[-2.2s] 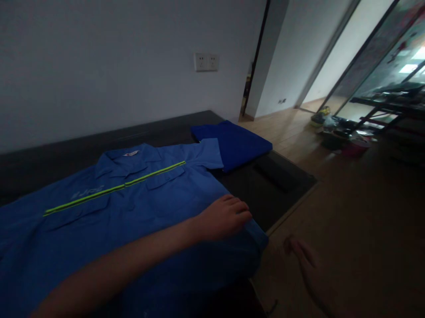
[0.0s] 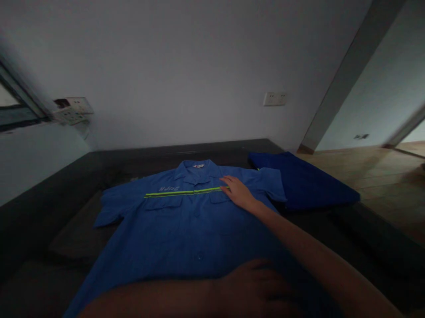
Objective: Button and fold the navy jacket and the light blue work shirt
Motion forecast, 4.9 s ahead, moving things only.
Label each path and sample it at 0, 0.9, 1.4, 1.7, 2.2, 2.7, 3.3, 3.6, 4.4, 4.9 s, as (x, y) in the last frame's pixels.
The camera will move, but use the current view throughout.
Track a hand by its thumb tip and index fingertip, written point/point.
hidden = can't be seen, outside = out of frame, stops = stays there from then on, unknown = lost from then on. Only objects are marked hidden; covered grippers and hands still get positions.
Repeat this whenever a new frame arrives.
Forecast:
light blue work shirt: (197, 240) (202, 230) (202, 230) (200, 231) (201, 235) (199, 233) (193, 238) (194, 238) (196, 226) (194, 229)
left hand: outside/(300, 313) (112, 193)/(105, 200) (117, 185)/(111, 183) (140, 174)/(140, 165) (168, 197)/(167, 185) (130, 215)/(133, 205) (123, 216)/(125, 211) (127, 217)/(133, 208) (120, 224)/(132, 217) (123, 213)/(127, 211)
right hand: (221, 187)/(219, 180) (133, 205)/(151, 180) (132, 206)/(151, 182) (134, 207)/(149, 183) (164, 175)/(167, 171) (169, 180)/(162, 178) (150, 201)/(141, 204) (141, 189)/(148, 192) (148, 177)/(152, 176) (149, 174)/(150, 172)

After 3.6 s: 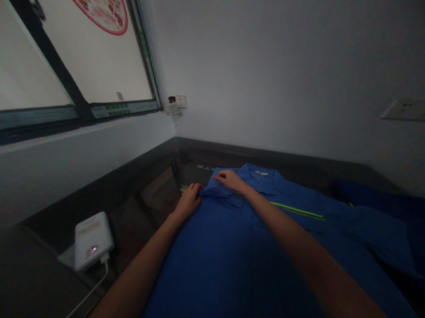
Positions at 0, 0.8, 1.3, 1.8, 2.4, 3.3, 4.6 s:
light blue work shirt: (252, 247) (253, 235) (250, 238) stops
left hand: (199, 197)/(204, 192) (193, 201)/(202, 199) (197, 193)/(199, 192) (197, 196)/(199, 194) (195, 198)/(196, 195) (195, 198)/(199, 197) (213, 204)/(216, 193)
right hand: (213, 178)/(216, 183) (214, 169)/(216, 168) (216, 166)/(216, 165) (219, 166)/(216, 165) (216, 167)/(215, 166) (216, 169)/(213, 168) (207, 176)/(212, 170)

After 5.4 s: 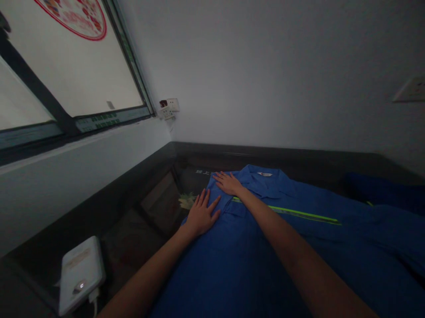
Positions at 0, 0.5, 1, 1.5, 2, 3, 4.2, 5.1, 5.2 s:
light blue work shirt: (260, 253) (260, 256) (259, 257) (259, 255) (260, 259) (258, 260) (260, 263) (256, 248) (256, 248)
left hand: (220, 211)/(220, 197) (211, 201)/(208, 188) (214, 215)/(214, 200) (206, 210)/(207, 199) (190, 211)/(191, 207) (191, 215)/(190, 213) (189, 208)/(194, 203) (190, 208)/(194, 206) (189, 209)/(193, 207)
right hand: (216, 184)/(213, 177) (216, 182)/(213, 176) (207, 184)/(208, 176) (206, 181)/(209, 174) (203, 197)/(200, 188) (193, 201)/(193, 197) (204, 231)/(199, 223) (211, 174)/(214, 172) (211, 174)/(214, 172)

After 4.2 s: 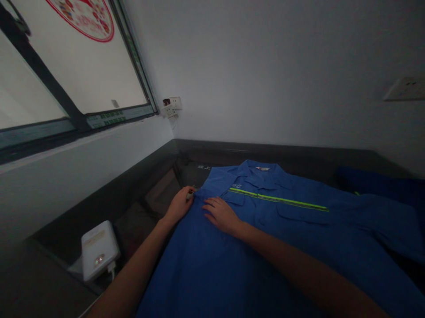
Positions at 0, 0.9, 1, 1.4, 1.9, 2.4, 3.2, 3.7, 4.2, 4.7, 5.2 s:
light blue work shirt: (255, 244) (252, 233) (252, 233) (251, 233) (253, 235) (253, 233) (255, 240) (254, 239) (255, 240) (254, 240) (252, 240)
left hand: (192, 197)/(196, 193) (193, 197)/(196, 196) (192, 198)/(195, 196) (197, 194)/(203, 188) (214, 196)/(211, 185) (213, 196)/(212, 183) (195, 191)/(198, 188) (195, 196)/(197, 192) (192, 197)/(193, 195) (193, 197)/(196, 193) (195, 194)/(198, 193)
right hand: (205, 217)/(201, 210) (212, 168)/(214, 167) (212, 168)/(215, 167) (214, 162)/(215, 162) (205, 178)/(206, 172) (212, 175)/(208, 174) (206, 181)/(206, 173) (204, 196)/(202, 188) (202, 200)/(197, 194) (199, 206)/(196, 194) (199, 200)/(198, 196)

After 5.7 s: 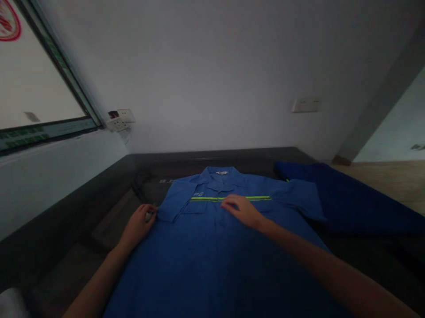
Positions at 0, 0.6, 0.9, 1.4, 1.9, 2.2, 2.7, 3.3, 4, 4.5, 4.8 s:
light blue work shirt: (216, 246) (230, 242) (235, 238) (239, 233) (240, 241) (226, 243) (223, 239) (225, 232) (225, 232) (224, 226) (226, 226)
left hand: (156, 214)/(157, 212) (238, 192)/(243, 188) (299, 186)/(304, 184) (321, 189)/(313, 182) (291, 173)/(293, 167) (261, 184)/(264, 176) (261, 184)/(259, 180) (269, 177)/(266, 176) (274, 181)/(272, 178) (271, 176)/(271, 175) (275, 174)/(275, 172)
right hand: (223, 205)/(221, 210) (320, 207)/(327, 214) (317, 212)/(324, 213) (320, 215)/(329, 212) (321, 207)/(324, 195) (298, 217)/(294, 201) (301, 218)/(295, 206) (304, 214)/(296, 206) (305, 213)/(297, 213) stops

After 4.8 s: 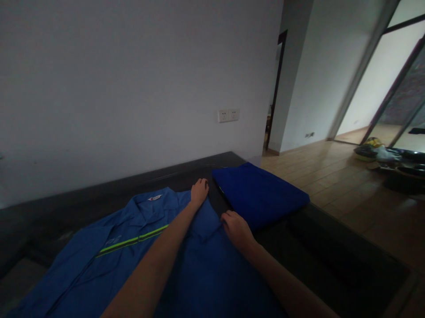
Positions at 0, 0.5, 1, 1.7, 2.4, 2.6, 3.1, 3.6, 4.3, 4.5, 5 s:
light blue work shirt: (142, 277) (140, 288) (139, 293) (137, 293) (136, 294) (136, 293) (137, 291) (136, 291) (137, 293) (137, 294) (140, 285)
left hand: (206, 185)/(207, 183) (213, 204)/(209, 196) (217, 212)/(216, 203) (219, 225)/(220, 209) (219, 227)/(219, 227) (214, 226)/(216, 219) (217, 229)/(215, 212) (216, 229)/(214, 209) (216, 230)/(213, 209) (217, 232)/(213, 210) (211, 201)/(210, 194)
right hand: (227, 221)/(221, 224) (228, 222)/(225, 223) (227, 225)/(225, 223) (228, 225)/(224, 229) (230, 224)/(227, 226) (223, 224)/(217, 224) (224, 230)/(217, 227) (225, 226)/(219, 218) (218, 238)/(216, 223) (220, 236)/(215, 224) (208, 237)/(212, 220)

